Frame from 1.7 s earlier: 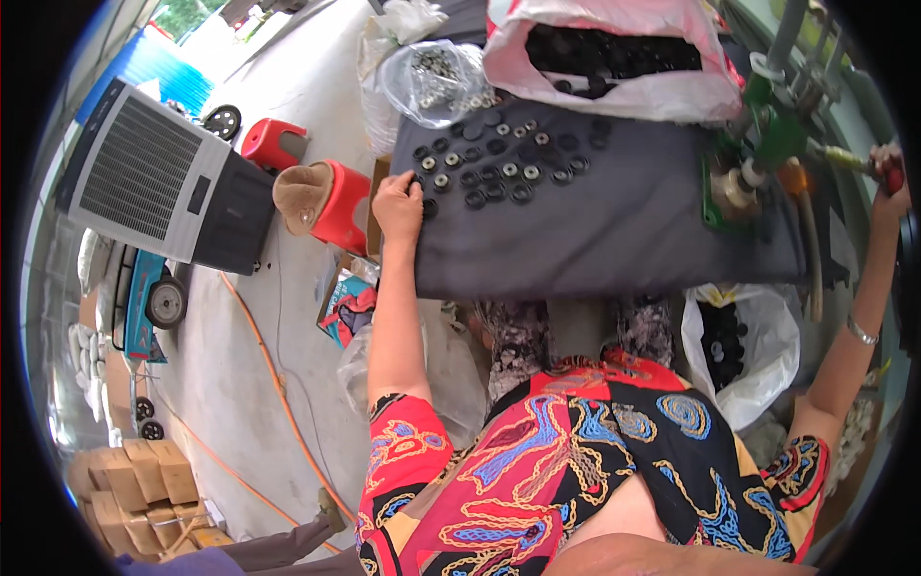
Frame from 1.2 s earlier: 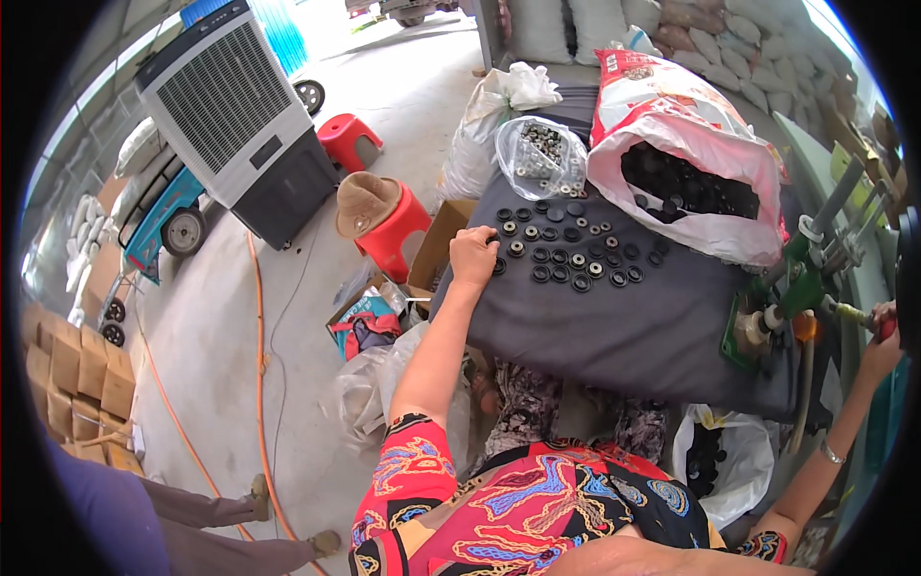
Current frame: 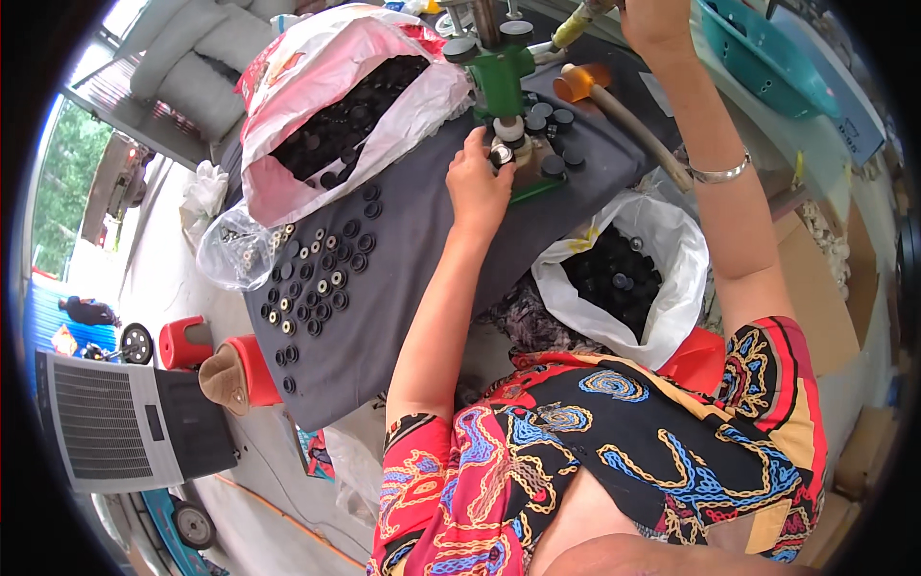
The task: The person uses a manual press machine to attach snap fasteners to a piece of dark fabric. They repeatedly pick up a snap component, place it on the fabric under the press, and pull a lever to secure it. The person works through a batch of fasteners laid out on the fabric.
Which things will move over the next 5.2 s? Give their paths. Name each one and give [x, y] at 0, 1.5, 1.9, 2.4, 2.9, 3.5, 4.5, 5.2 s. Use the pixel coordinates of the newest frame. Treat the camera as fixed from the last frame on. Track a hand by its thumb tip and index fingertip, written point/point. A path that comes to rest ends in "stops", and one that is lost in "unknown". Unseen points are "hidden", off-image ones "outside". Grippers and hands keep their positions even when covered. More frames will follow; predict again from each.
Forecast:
press lever with red grip: [576, 23] [594, 22] [594, 19] hidden hidden [594, 28] hidden [574, 35]
black round snap cap: hidden [363, 297] [357, 292] [340, 273] [347, 264] hidden [356, 274] [500, 151]
left hand: [507, 167]/[478, 130] [368, 304]/[360, 292] [368, 296]/[358, 280] [346, 278]/[333, 266] [350, 276]/[338, 263] [340, 276]/[330, 262] [363, 281]/[349, 268] [515, 158]/[480, 122]

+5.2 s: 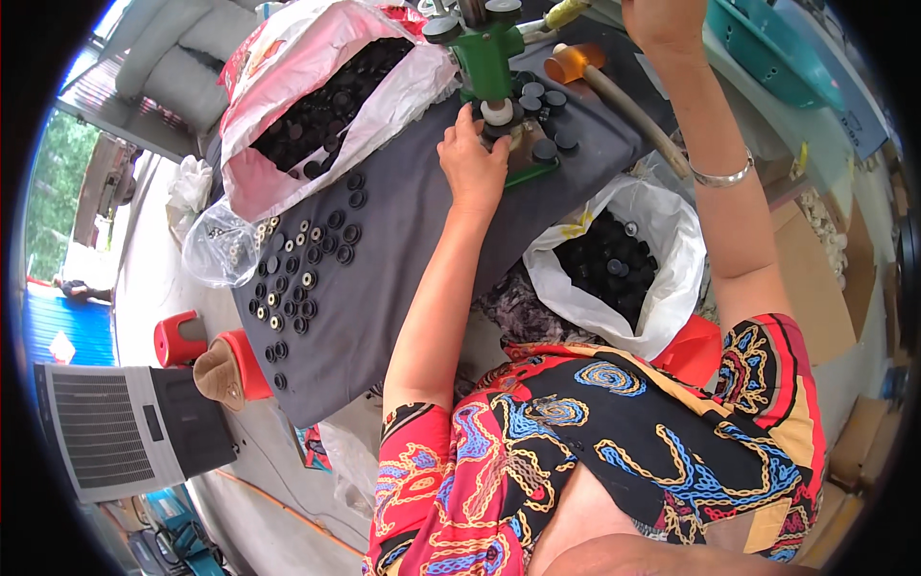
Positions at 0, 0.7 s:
press lever with red grip: [567, 12] [579, 88]
right hand: outside [642, 138]/[632, 151]

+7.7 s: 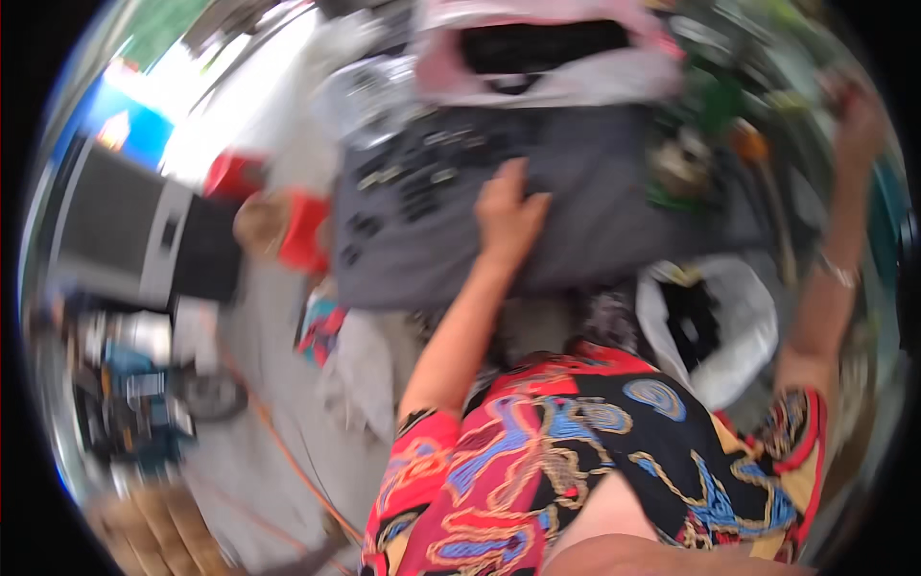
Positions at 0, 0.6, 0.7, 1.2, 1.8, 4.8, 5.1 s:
press lever with red grip: hidden [793, 122] [795, 122] [797, 120] [794, 186] hidden [819, 136]
black round snap cap: [532, 187] [591, 157] [644, 164] [692, 166] [699, 170] hidden hidden
left hand: [571, 189]/[556, 155] [603, 169]/[585, 124] [649, 175]/[636, 123] [698, 175]/[685, 121] [686, 175]/[677, 120] [502, 205]/[499, 188] [505, 205]/[502, 187]

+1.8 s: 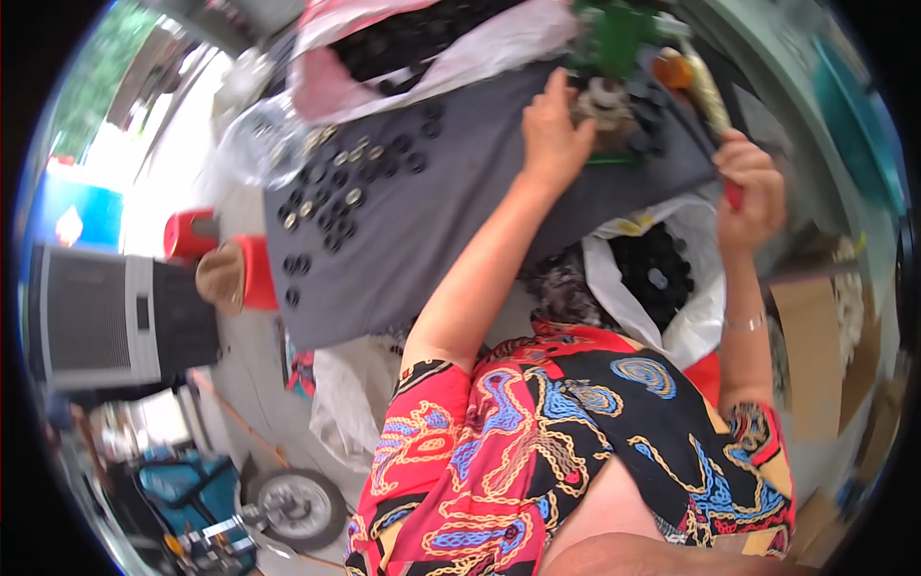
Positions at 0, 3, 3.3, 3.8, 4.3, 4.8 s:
press lever with red grip: [708, 98] hidden [722, 33] [718, 26] [720, 54] [711, 95]
black round snap cap: hidden [409, 214] [410, 216] [574, 123] [588, 110] hidden
left hand: [588, 122]/[559, 70] [410, 220]/[401, 205] [413, 219]/[404, 203] [580, 139]/[555, 91] [603, 117]/[573, 73] [432, 157]/[421, 132]

